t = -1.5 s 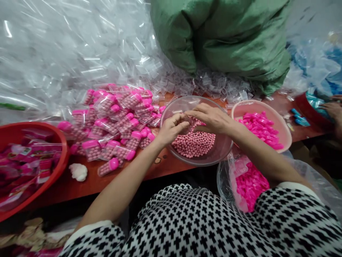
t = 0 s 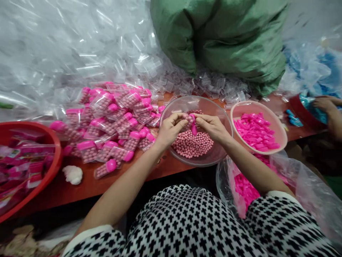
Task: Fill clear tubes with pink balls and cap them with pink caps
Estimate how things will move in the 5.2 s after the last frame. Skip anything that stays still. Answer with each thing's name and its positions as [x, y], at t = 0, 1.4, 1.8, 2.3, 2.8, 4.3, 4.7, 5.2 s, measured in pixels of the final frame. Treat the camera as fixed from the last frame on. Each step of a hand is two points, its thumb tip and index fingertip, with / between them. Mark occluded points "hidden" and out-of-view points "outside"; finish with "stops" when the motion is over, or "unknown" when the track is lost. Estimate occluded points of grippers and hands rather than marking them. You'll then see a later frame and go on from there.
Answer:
clear tube of pink balls: [185, 121] [189, 130] [188, 131] [187, 133] [188, 132] [184, 119] [188, 121] [191, 125]
pink flip cap: [193, 121] [194, 127] [193, 129] [193, 130] [194, 131] [198, 131] [198, 128] [194, 119]
left hand: [191, 122]/[187, 118] [194, 130]/[196, 125] [192, 131]/[196, 129] [191, 131]/[196, 131] [190, 132]/[195, 131] [187, 119]/[184, 113] [192, 123]/[190, 118] [194, 125]/[191, 121]
right hand: [193, 121]/[189, 120] [195, 131]/[193, 127] [193, 133]/[192, 131] [193, 133]/[191, 132] [193, 133]/[190, 133] [203, 128]/[202, 126] [202, 131]/[203, 129] [196, 127]/[192, 126]

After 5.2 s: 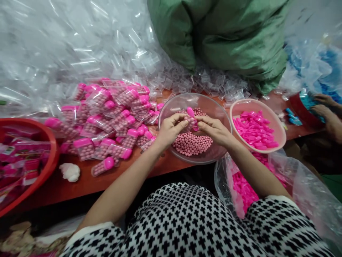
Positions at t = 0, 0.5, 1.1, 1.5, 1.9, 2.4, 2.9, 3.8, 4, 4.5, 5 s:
clear tube of pink balls: [189, 123] [192, 123] [189, 126] [190, 124] [189, 129] [191, 124] [189, 126] [187, 128] [186, 131] [185, 126] [181, 129]
pink flip cap: [192, 116] [196, 115] [191, 119] [194, 113] [195, 127] [194, 116] [191, 120] [189, 122] [188, 126] [187, 119] [182, 123]
left hand: [192, 123]/[190, 119] [193, 125]/[194, 121] [192, 126]/[194, 122] [191, 124]/[191, 119] [192, 125]/[192, 119] [193, 127]/[194, 120] [193, 127]/[194, 123] [191, 129]/[194, 130] [191, 131]/[193, 134] [193, 128]/[190, 123] [190, 129]/[188, 128]
right hand: [195, 125]/[190, 124] [198, 124]/[197, 113] [193, 125]/[191, 121] [198, 120]/[195, 114] [204, 133]/[194, 126] [196, 124]/[195, 117] [194, 128]/[192, 124] [192, 129]/[192, 127] [191, 131]/[191, 131] [192, 127]/[188, 123] [190, 128]/[187, 128]

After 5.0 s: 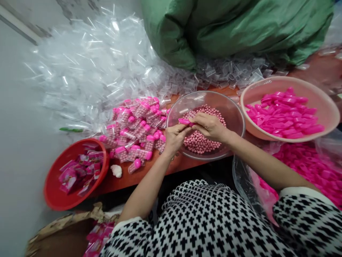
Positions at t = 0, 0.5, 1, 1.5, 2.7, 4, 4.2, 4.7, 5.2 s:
clear tube of pink balls: [184, 128] [194, 132] [193, 127] [194, 128] [191, 123] [131, 110] [134, 109] stops
pink flip cap: [185, 122] [197, 127] [195, 117] [195, 119] [192, 113] [132, 100] [136, 102] stops
clear tube of pink balls: hidden hidden hidden hidden hidden [188, 116] [188, 116] [185, 117] [198, 119]
left hand: [193, 127]/[193, 126] [199, 134]/[197, 132] [196, 124]/[193, 120] [196, 125]/[192, 121] [192, 121]/[192, 116] [136, 105]/[135, 103] [139, 105]/[136, 104] [172, 114]/[170, 103] [200, 122]/[202, 115]
right hand: [192, 126]/[190, 127] [199, 142]/[185, 116] [191, 135]/[191, 110] [189, 134]/[192, 112] [189, 134]/[191, 106] [202, 112]/[201, 106] [195, 120]/[194, 115] [186, 121]/[189, 116] [201, 125]/[197, 117]

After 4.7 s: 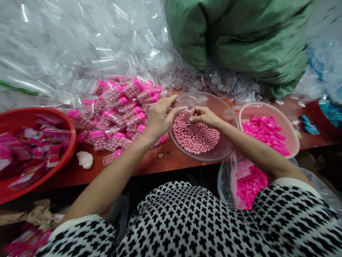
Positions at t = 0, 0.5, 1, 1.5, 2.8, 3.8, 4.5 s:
clear tube of pink balls: [188, 116] [203, 122] [201, 128] [203, 130] [201, 125] [196, 118] [196, 122]
pink flip cap: hidden hidden hidden hidden [217, 132] [211, 118] [209, 131]
left hand: [179, 110]/[179, 98] [207, 126]/[207, 119] [207, 132]/[204, 126] [207, 132]/[202, 127] [206, 129]/[205, 123] [203, 119]/[198, 113] [198, 124]/[201, 118]
right hand: [188, 121]/[191, 117] [206, 129]/[203, 120] [203, 133]/[205, 130] [208, 134]/[211, 134] [220, 135]/[207, 124] [217, 121]/[214, 118] [213, 130]/[206, 124]

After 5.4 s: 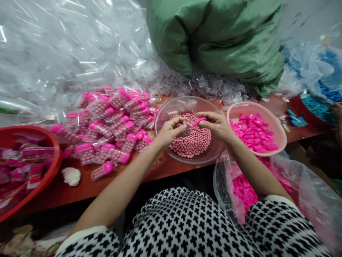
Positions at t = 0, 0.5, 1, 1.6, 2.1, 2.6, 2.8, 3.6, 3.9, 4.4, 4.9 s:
clear tube of pink balls: [188, 126] [186, 125] [186, 128] [183, 132] [182, 132] [183, 126] [189, 127] [188, 128] [187, 131] [187, 134] [186, 128]
pink flip cap: [200, 121] [195, 115] [190, 125] [186, 129] [184, 128] [188, 118] [194, 118] [191, 121] [189, 124] [189, 130] [191, 122]
left hand: [191, 126]/[189, 122] [188, 125]/[190, 121] [188, 128]/[192, 123] [187, 131]/[192, 129] [186, 130]/[191, 127] [184, 123]/[182, 111] [189, 125]/[188, 117] [188, 127]/[191, 121] [188, 128]/[191, 122] [190, 131]/[193, 126] [186, 123]/[186, 118]
right hand: [197, 124]/[197, 116] [196, 114]/[195, 107] [192, 126]/[186, 121] [191, 133]/[183, 129] [189, 129]/[180, 125] [202, 126]/[200, 111] [204, 121]/[199, 118] [194, 125]/[194, 119] [193, 128]/[189, 119] [193, 134]/[189, 131] [204, 128]/[199, 115]

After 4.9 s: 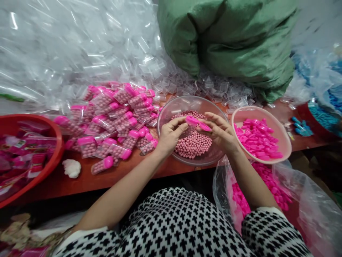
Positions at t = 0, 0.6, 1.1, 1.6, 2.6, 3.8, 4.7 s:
clear tube of pink balls: [190, 129] [195, 137] [191, 135] [104, 99] [116, 119] [116, 119] hidden
pink flip cap: [196, 123] [199, 131] [193, 127] [108, 90] [119, 109] [119, 109] hidden
clear tube of pink balls: hidden hidden hidden [182, 124] [194, 131] [188, 130] [186, 122]
left hand: [191, 124]/[190, 118] [195, 132]/[198, 129] [190, 127]/[194, 122] [103, 92]/[104, 84] [201, 132]/[199, 130] [200, 133]/[194, 127] [196, 130]/[201, 122]
right hand: [209, 130]/[204, 117] [200, 126]/[194, 132] [197, 119]/[189, 127] [186, 123]/[185, 120] [203, 124]/[203, 124] [240, 129]/[240, 128] [194, 128]/[194, 124]

